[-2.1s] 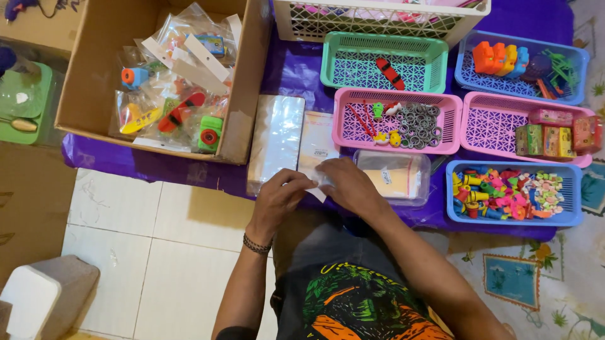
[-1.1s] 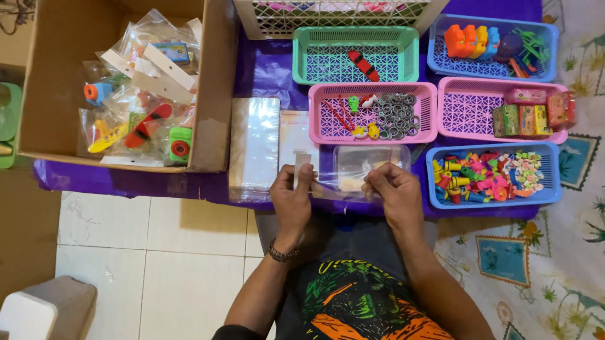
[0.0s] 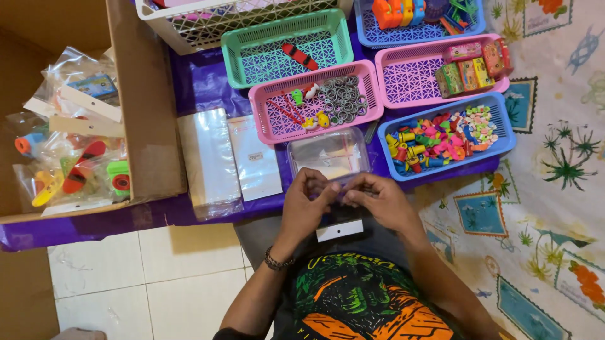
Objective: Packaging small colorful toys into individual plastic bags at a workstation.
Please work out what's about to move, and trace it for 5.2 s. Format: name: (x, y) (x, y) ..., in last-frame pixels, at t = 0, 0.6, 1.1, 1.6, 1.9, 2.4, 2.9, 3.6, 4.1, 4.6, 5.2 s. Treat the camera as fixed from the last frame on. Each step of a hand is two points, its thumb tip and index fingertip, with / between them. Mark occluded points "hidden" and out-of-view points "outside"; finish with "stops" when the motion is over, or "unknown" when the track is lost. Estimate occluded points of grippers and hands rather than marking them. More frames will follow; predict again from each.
clear plastic bag with white header: (338, 210) (346, 197) (382, 177) (410, 165) (397, 169) (391, 186) (387, 166) (370, 164) (370, 165) (374, 172) (380, 182)
dark blue toy strainer: (436, 8) (436, 8) (436, 8) (436, 8) (436, 8) (436, 8) (436, 8) (436, 9) outside (447, 91) (404, 133)
left hand: (338, 187)/(326, 181) (346, 175)/(342, 163) (382, 146)/(393, 142) (412, 165)/(414, 147) (399, 172)/(402, 148) (404, 161)/(406, 141) (379, 134)/(402, 139) (364, 132)/(391, 135) (361, 134)/(386, 138) (363, 136)/(396, 143) (388, 176)/(405, 149)
right hand: (346, 196)/(343, 189) (352, 186)/(352, 173) (392, 170)/(398, 156) (419, 152)/(422, 132) (414, 154)/(417, 150) (410, 153)/(401, 147) (413, 131)/(411, 126) (437, 17)/outside (455, 3)/outside (459, 99)/(471, 68) (408, 133)/(410, 111)

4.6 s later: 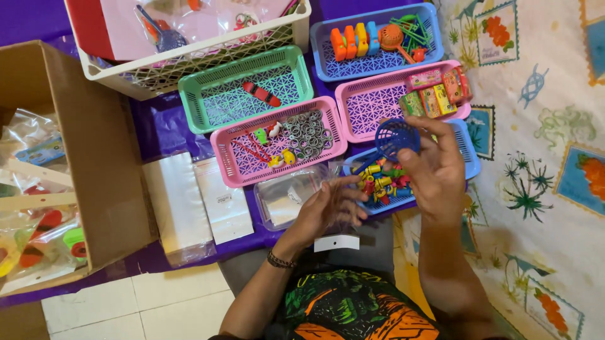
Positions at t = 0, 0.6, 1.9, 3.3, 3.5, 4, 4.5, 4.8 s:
clear plastic bag with white header: (337, 212) (339, 229) (341, 225) (337, 204) (342, 199) (341, 196) (337, 202) (337, 201)
dark blue toy strainer: (395, 141) (356, 187) (342, 207) (335, 186) (340, 179) (342, 177) (337, 183) (336, 182)
small orange toy fish: (419, 55) (419, 55) (419, 55) (422, 56) (422, 54) (422, 49) (421, 44) (402, 96)
left hand: (323, 180)/(360, 179) (345, 226)/(363, 193) (325, 189)/(357, 188) (319, 171)/(348, 165) (326, 166)/(354, 163) (327, 164)/(356, 162) (322, 170)/(352, 166) (317, 168)/(352, 164)
right hand: (405, 152)/(417, 118) (359, 186)/(358, 166) (346, 195)/(348, 196) (430, 64)/(427, 61) (422, 53)/(423, 57) (426, 53)/(421, 55) (421, 51)/(419, 37) (409, 106)/(412, 83)

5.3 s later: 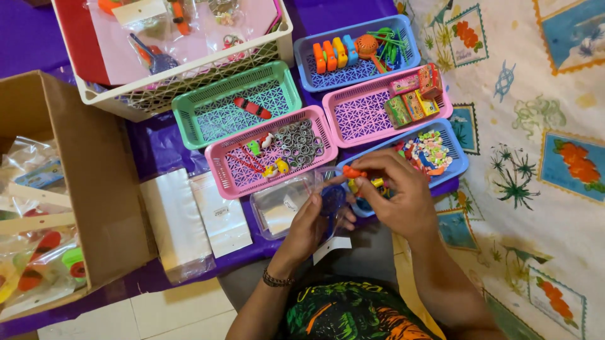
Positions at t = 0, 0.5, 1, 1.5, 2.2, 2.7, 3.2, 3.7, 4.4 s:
clear plastic bag with white header: (332, 217) (328, 230) (329, 229) (332, 233) (328, 218) (318, 211) (310, 208) (318, 209) (330, 231)
dark blue toy strainer: (333, 200) (328, 212) (328, 209) (329, 214) (326, 201) (315, 195) (307, 193) (317, 193) (333, 220)
small orange toy fish: (353, 172) (335, 211) (326, 207) (330, 211) (328, 195) (315, 185) (304, 181) (312, 185) (333, 217)
small green toy vegetable: hidden hidden hidden hidden hidden hidden hidden (372, 114) (338, 207)
left hand: (314, 195)/(343, 177) (307, 197)/(349, 196) (304, 194)/(346, 197) (312, 198)/(349, 198) (307, 187)/(344, 182) (295, 183)/(332, 174) (287, 180)/(323, 171) (296, 179)/(335, 171) (317, 201)/(354, 199)
right hand: (355, 180)/(355, 168) (342, 194)/(337, 194) (343, 196)/(335, 189) (332, 204)/(333, 199) (363, 148)/(361, 140) (405, 56)/(397, 58) (402, 56)/(405, 55) (376, 123)/(380, 112) (350, 195)/(343, 187)

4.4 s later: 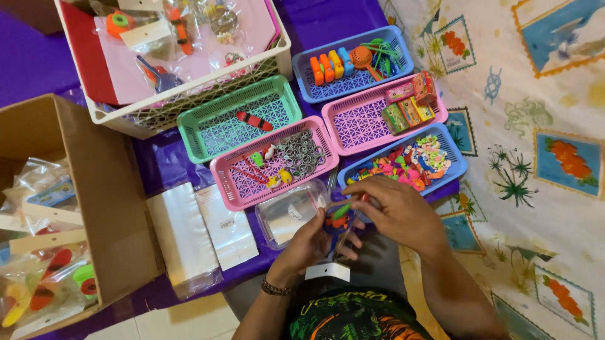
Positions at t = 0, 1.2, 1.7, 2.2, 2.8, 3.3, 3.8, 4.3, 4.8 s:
clear plastic bag with white header: (335, 236) (326, 222) (333, 220) (323, 229) (314, 222) (291, 254) (284, 273) (286, 277) (275, 271)
dark blue toy strainer: (337, 226) (325, 207) (331, 206) (322, 215) (313, 205) (292, 238) (285, 261) (295, 257) (281, 252)
small orange toy fish: (337, 221) (325, 204) (332, 203) (323, 211) (315, 204) (296, 238) (288, 262) (298, 256) (282, 249)
small green toy vegetable: (341, 212) (322, 195) (328, 196) (319, 204) (311, 196) (293, 230) (286, 253) (295, 249) (280, 241)
thin green toy tongs: hidden hidden (379, 49) (382, 48) (350, 146) (310, 203) (275, 239) (265, 256) (267, 282)
left hand: (321, 207)/(357, 205) (305, 191)/(342, 187) (312, 190)/(350, 187) (303, 199)/(338, 194) (291, 198)/(324, 181) (266, 238)/(302, 205) (255, 260)/(304, 224) (269, 254)/(308, 224) (258, 251)/(294, 213)
right hand: (352, 200)/(345, 192) (375, 151)/(370, 143) (395, 61)/(394, 58) (405, 54)/(399, 59) (382, 162)/(379, 153) (358, 185)/(343, 188) (295, 214)/(288, 206) (273, 235)/(264, 242) (279, 223)/(263, 220)

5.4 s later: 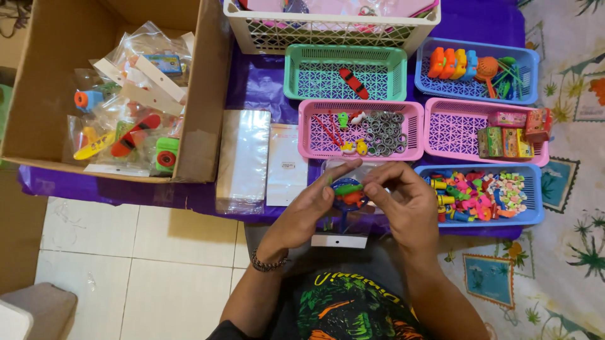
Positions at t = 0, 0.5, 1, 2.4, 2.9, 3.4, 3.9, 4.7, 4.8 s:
clear plastic bag with white header: (345, 210) (352, 207) (356, 198) (359, 206) (355, 213) (349, 219) (345, 216) (346, 214) (345, 210)
dark blue toy strainer: (348, 196) (352, 200) (358, 192) (364, 200) (359, 207) (351, 214) (349, 206) stops
small orange toy fish: (352, 197) (358, 199) (363, 192) (365, 201) (360, 206) (353, 211) (351, 209) stops
small green toy vegetable: (347, 189) (350, 193) (360, 186) (368, 192) (363, 196) (358, 201) (355, 196) stops
left hand: (334, 189)/(358, 161) (330, 186)/(357, 161) (345, 193)/(359, 166) (364, 184)/(369, 170) (358, 186)/(364, 182) (353, 188)/(360, 186) (348, 186)/(352, 181) (349, 182)/(351, 172) (350, 185)/(349, 179)
right hand: (367, 186)/(374, 183) (380, 181)/(384, 181) (380, 185)/(402, 158) (378, 177)/(382, 168) (363, 173)/(360, 170) (362, 181)/(364, 168) (363, 180)/(360, 180) (360, 170)/(362, 174) (377, 160)/(379, 165)

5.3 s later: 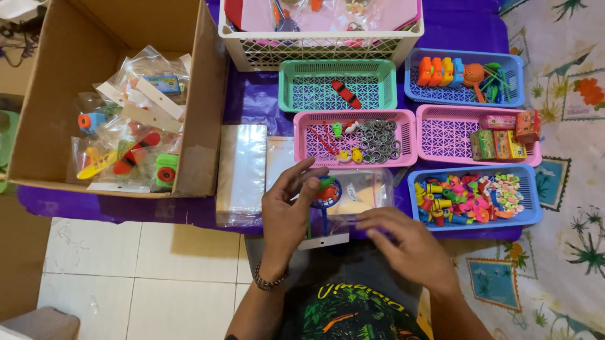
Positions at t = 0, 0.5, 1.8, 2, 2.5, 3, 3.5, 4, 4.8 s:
clear plastic bag with white header: (323, 210) (347, 218) (369, 218) (372, 222) (416, 216) (393, 226) (396, 227) (394, 232) (395, 214)
dark blue toy strainer: (325, 194) (349, 207) (367, 198) (370, 200) (415, 190) (390, 204) (391, 205) (391, 215) (396, 205)
small orange toy fish: (327, 194) (350, 207) (370, 201) (373, 203) (419, 192) (394, 205) (394, 206) (395, 218) (402, 205)
small green toy vegetable: (325, 183) (351, 197) (365, 189) (368, 190) (413, 179) (386, 194) (387, 195) (388, 206) (395, 198)
thin green toy tongs: hidden (327, 238) (349, 238) (351, 240) (392, 225) (372, 244) (372, 244) (369, 252) (377, 233)
left hand: (317, 179)/(314, 160) (345, 193)/(343, 171) (339, 181)/(344, 173) (339, 184)/(345, 175) (340, 185)/(346, 161) (360, 188)/(362, 175) (361, 189)/(367, 178) (364, 197)/(367, 200) (372, 202)/(367, 178)
right hand: (369, 234)/(357, 228) (366, 186)/(365, 181) (393, 174)/(396, 168) (393, 178)/(396, 170) (446, 165)/(448, 159) (415, 177)/(420, 171) (418, 176)/(424, 174) (420, 189)/(426, 196) (421, 180)/(441, 170)

